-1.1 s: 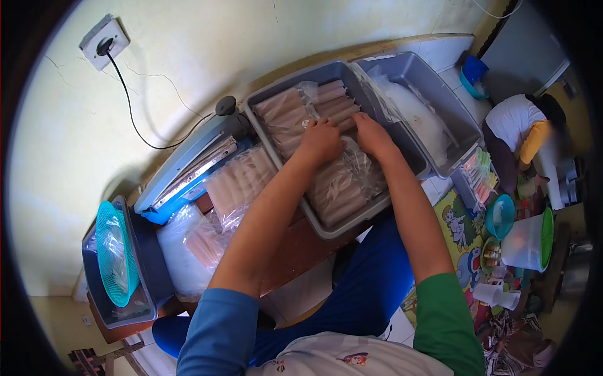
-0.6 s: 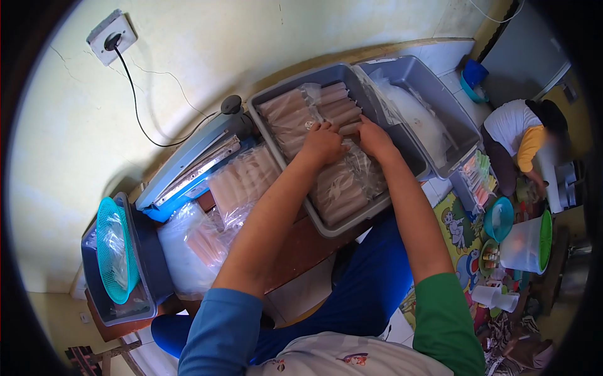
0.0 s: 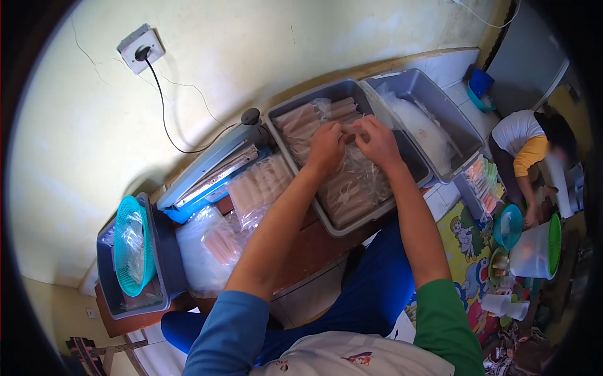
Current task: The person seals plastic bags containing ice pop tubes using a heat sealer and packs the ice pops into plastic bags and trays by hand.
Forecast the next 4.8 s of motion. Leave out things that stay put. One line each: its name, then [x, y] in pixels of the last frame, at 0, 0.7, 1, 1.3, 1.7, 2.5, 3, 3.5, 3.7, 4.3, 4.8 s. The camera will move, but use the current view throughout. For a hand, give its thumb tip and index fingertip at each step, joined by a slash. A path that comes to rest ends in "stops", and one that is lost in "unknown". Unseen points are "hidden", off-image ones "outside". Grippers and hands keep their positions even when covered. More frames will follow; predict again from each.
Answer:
brown ice pop tube: [350, 134] [266, 236] [245, 265] [254, 273] [251, 278] [245, 253] hidden hidden hidden hidden hidden
clear plastic bag partly filled with ice pops: [227, 242] [227, 242] [227, 242] [230, 242] [229, 243] [223, 243] [227, 239] [225, 242] [229, 243] [236, 260] [237, 258]
left hand: [345, 138]/[343, 129] [263, 242]/[257, 225] [241, 272]/[225, 250] [237, 270]/[229, 258] [232, 263]/[227, 261] [233, 262]/[229, 261] [235, 262]/[230, 259] [234, 267]/[228, 252] [232, 273]/[228, 255] [240, 299]/[237, 285] [272, 285]/[262, 268]
right hand: [361, 134]/[360, 126] [272, 243]/[273, 231] [255, 272]/[253, 264] [269, 273]/[267, 268] [258, 284]/[250, 283] [246, 260]/[242, 259] [247, 250]/[237, 236] [246, 249]/[241, 243] [255, 245]/[247, 239] [262, 278]/[253, 272] [250, 253]/[240, 240]

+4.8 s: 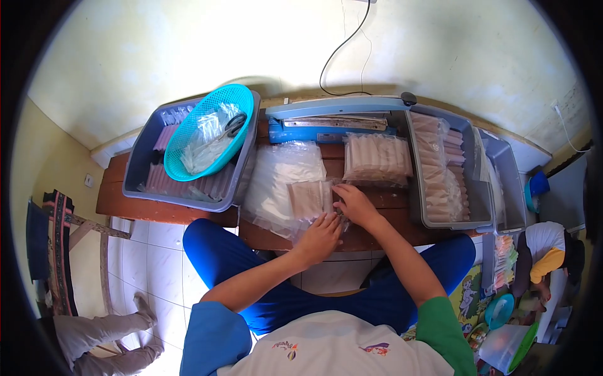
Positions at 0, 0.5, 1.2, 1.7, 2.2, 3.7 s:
left hand: [341, 242]/[341, 222] [342, 242]/[340, 222] [341, 237]/[339, 227] [341, 236]/[342, 228] [388, 209]/[388, 204] [446, 168]/[445, 162]
right hand: [336, 204]/[334, 187] [330, 204]/[331, 183] [327, 205]/[324, 182] [334, 204]/[332, 185] [410, 198]/[409, 193] [455, 172]/[453, 167]

